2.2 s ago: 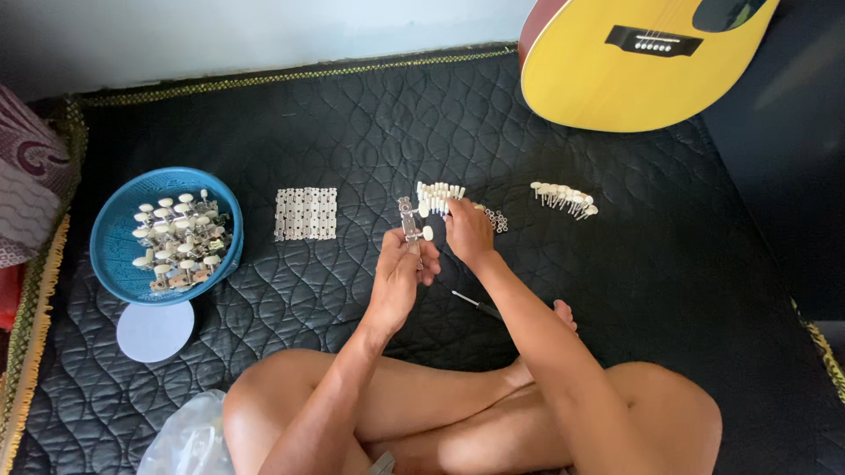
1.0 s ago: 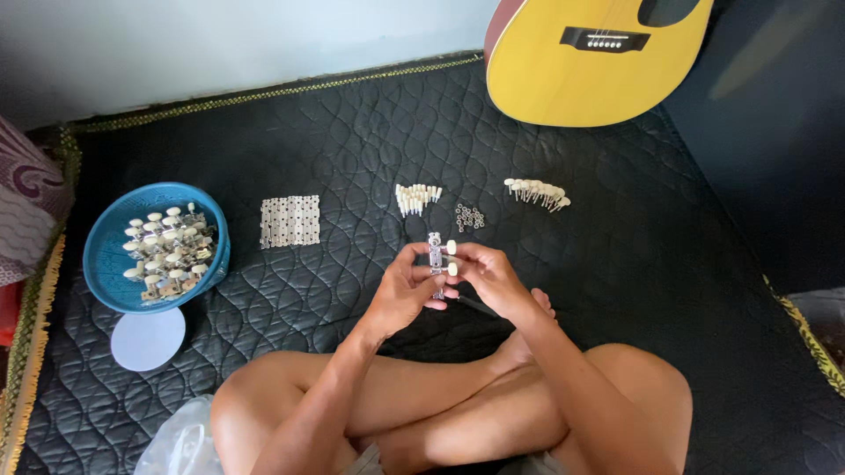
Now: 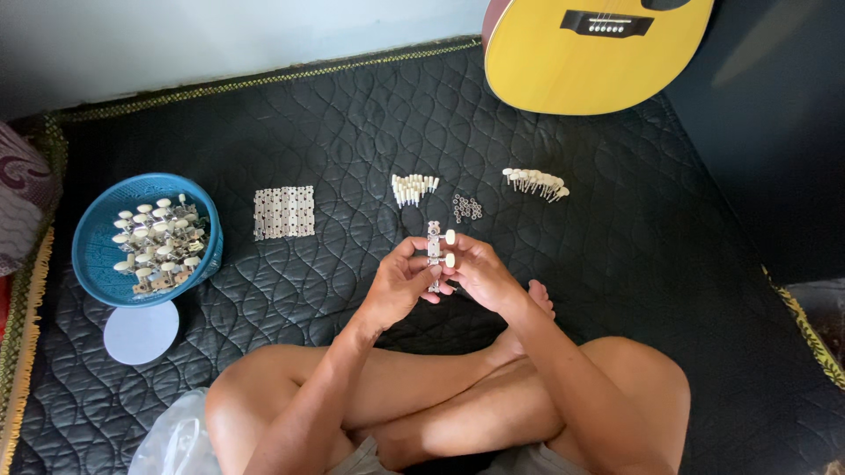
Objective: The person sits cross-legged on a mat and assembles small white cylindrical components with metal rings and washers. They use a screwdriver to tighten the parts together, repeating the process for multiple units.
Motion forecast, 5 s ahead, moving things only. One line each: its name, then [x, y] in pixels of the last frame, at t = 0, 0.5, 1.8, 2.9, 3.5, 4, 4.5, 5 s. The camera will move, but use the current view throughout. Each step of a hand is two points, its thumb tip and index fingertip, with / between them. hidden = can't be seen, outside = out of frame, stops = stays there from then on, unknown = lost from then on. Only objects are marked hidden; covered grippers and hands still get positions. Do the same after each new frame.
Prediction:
metal guitar tuner plate with white knobs: [434, 256] [433, 259] [433, 270] [428, 261] [423, 254] [419, 251] [416, 246] [417, 243]
small metal gear ring: hidden hidden hidden hidden [478, 218] [476, 233] [473, 253] [452, 244]
left hand: [441, 269]/[439, 248] [440, 271]/[431, 249] [439, 284]/[441, 270] [429, 273]/[440, 276] [420, 267]/[431, 256] [416, 264]/[427, 253] [412, 260]/[420, 241] [413, 256]/[418, 234]
right hand: [440, 259]/[432, 247] [436, 261]/[432, 252] [432, 274]/[436, 270] [487, 227]/[488, 224] [481, 220]/[482, 215] [493, 216]/[495, 214] [475, 254]/[475, 246] [454, 245]/[453, 239]

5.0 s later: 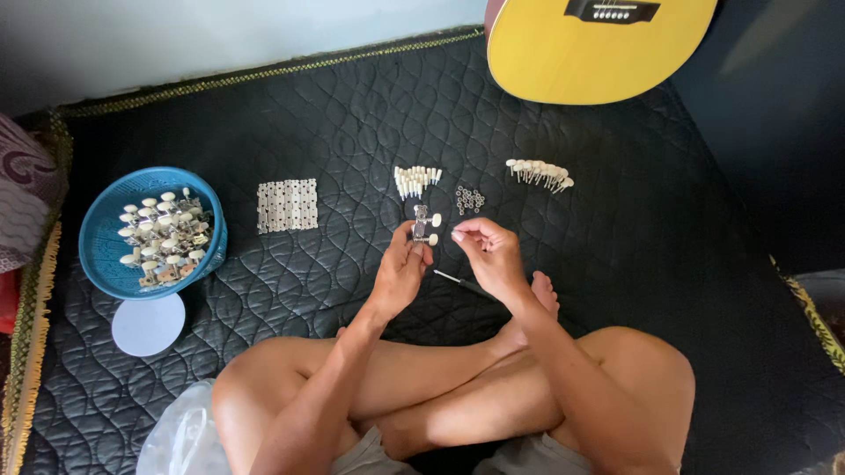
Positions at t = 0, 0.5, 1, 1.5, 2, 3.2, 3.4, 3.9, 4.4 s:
metal guitar tuner plate with white knobs: [419, 234] [435, 238] [435, 242] [435, 243] [437, 243] [437, 243] [436, 245] [434, 246] [425, 247]
small metal gear ring: [454, 234] [435, 243] [435, 245] [435, 245] [436, 246] [434, 248] [433, 248] [433, 249] hidden
left hand: [414, 246]/[419, 224] [427, 253]/[425, 226] [427, 257]/[421, 225] [426, 258]/[419, 223] [429, 259]/[422, 225] [426, 262]/[422, 230] [426, 260]/[424, 234] [429, 258]/[431, 243] [425, 258]/[433, 245]
right hand: [455, 234]/[455, 229] [438, 244]/[434, 243] [436, 246]/[434, 244] [435, 248]/[434, 244] [435, 247]/[439, 246] [433, 250]/[434, 247] [435, 251]/[435, 249] [437, 252]/[436, 250] [460, 232]/[456, 234]

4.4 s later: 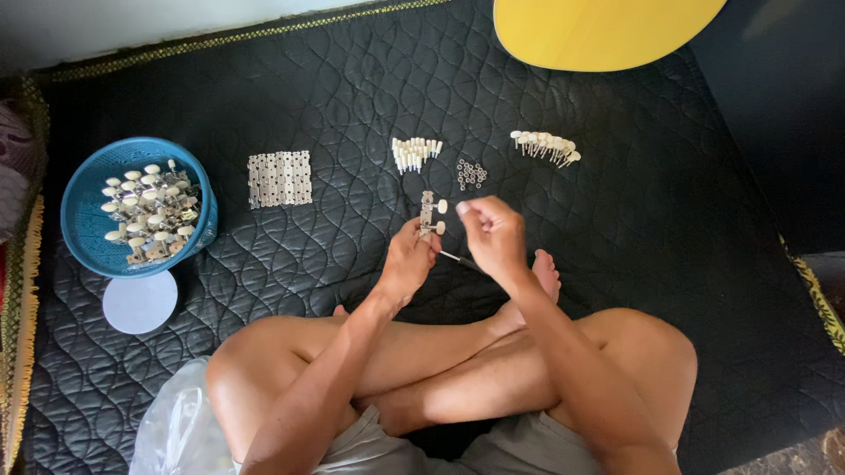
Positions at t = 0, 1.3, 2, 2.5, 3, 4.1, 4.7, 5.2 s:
metal guitar tuner plate with white knobs: [425, 224] [418, 222] [420, 223] [422, 224] [418, 222] [412, 216] stops
black-handled screwdriver: [466, 263] [459, 205] [452, 222] stops
left hand: [425, 236]/[434, 223] [422, 235]/[429, 227] [420, 238]/[424, 225] [421, 236]/[426, 226] [413, 234]/[410, 217] [409, 231]/[394, 202] [408, 227]/[388, 197] [406, 227]/[387, 193]
right hand: [462, 210]/[459, 212] [483, 213]/[463, 202] [466, 226]/[457, 222] [464, 224]/[457, 222] [461, 227]/[453, 226] [455, 241]/[461, 221] [456, 233]/[457, 227] [457, 228]/[457, 222]

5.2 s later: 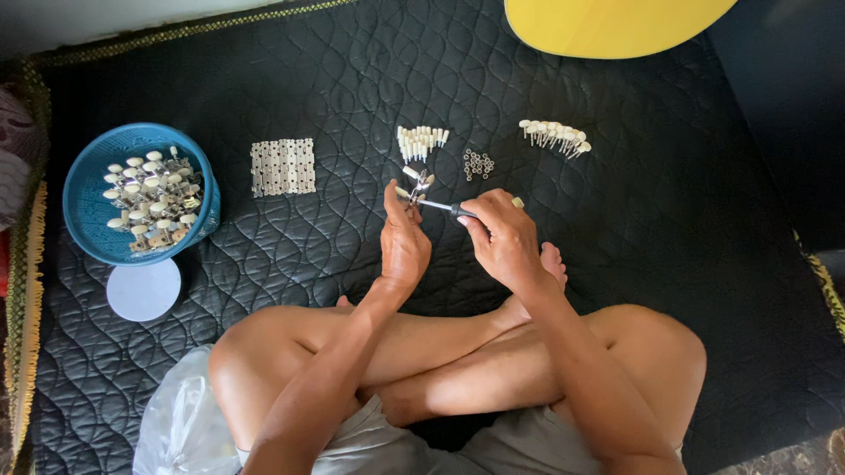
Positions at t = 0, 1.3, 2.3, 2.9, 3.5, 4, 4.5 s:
right hand: [463, 217]/[462, 211] [457, 224]/[463, 214] [452, 232]/[458, 219] [454, 225]/[457, 226] [459, 216]/[457, 243] [458, 218]/[451, 233] [450, 228]/[451, 217]

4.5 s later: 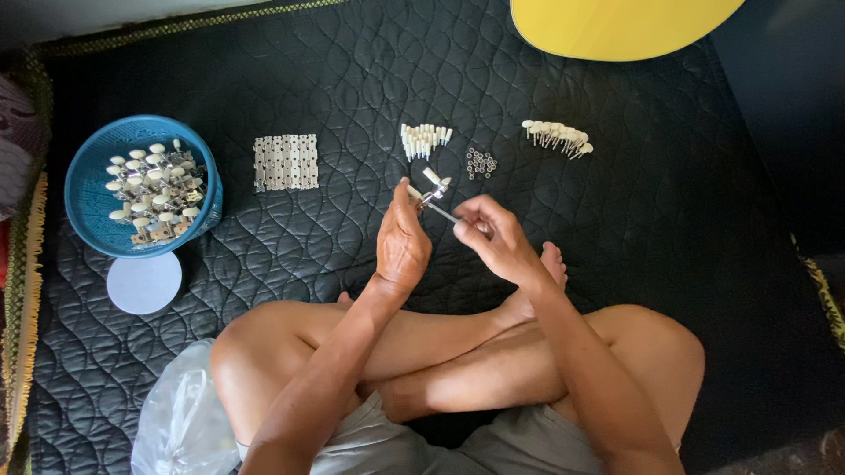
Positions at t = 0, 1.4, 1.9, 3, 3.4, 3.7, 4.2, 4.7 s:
black-handled screwdriver: [458, 222] [457, 222] [454, 226] [470, 210] [457, 245] hidden hidden hidden
left hand: [416, 207]/[404, 178] [408, 211]/[400, 176] [415, 211]/[403, 179] [413, 209]/[405, 178] [421, 205]/[434, 194] [430, 205]/[445, 207] stops
right hand: [456, 226]/[457, 216] [459, 222]/[455, 222] [459, 218]/[455, 241] [471, 220]/[470, 215] [458, 245]/[461, 237] [447, 219]/[441, 213] [448, 221]/[442, 221] [441, 224]/[448, 215]

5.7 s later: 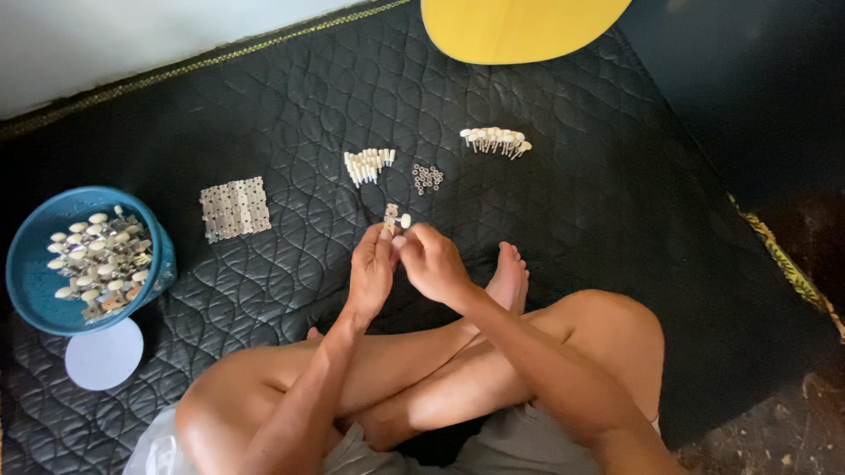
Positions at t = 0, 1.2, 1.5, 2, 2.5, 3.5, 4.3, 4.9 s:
tuning key with white knob: hidden hidden hidden hidden hidden [523, 145] [415, 236] [395, 259]
left hand: [387, 231]/[404, 232] [373, 228]/[391, 229] [377, 229]/[396, 231] [380, 231]/[398, 234] [386, 232]/[390, 224] [398, 233]/[398, 215] [388, 248]/[390, 227] [389, 245]/[393, 226]
right hand: [404, 242]/[407, 244] [388, 249]/[394, 237] [402, 241]/[402, 248] [405, 240]/[403, 247] [486, 161]/[485, 155] [520, 148]/[524, 141] [419, 243]/[416, 231] [399, 260]/[390, 257]

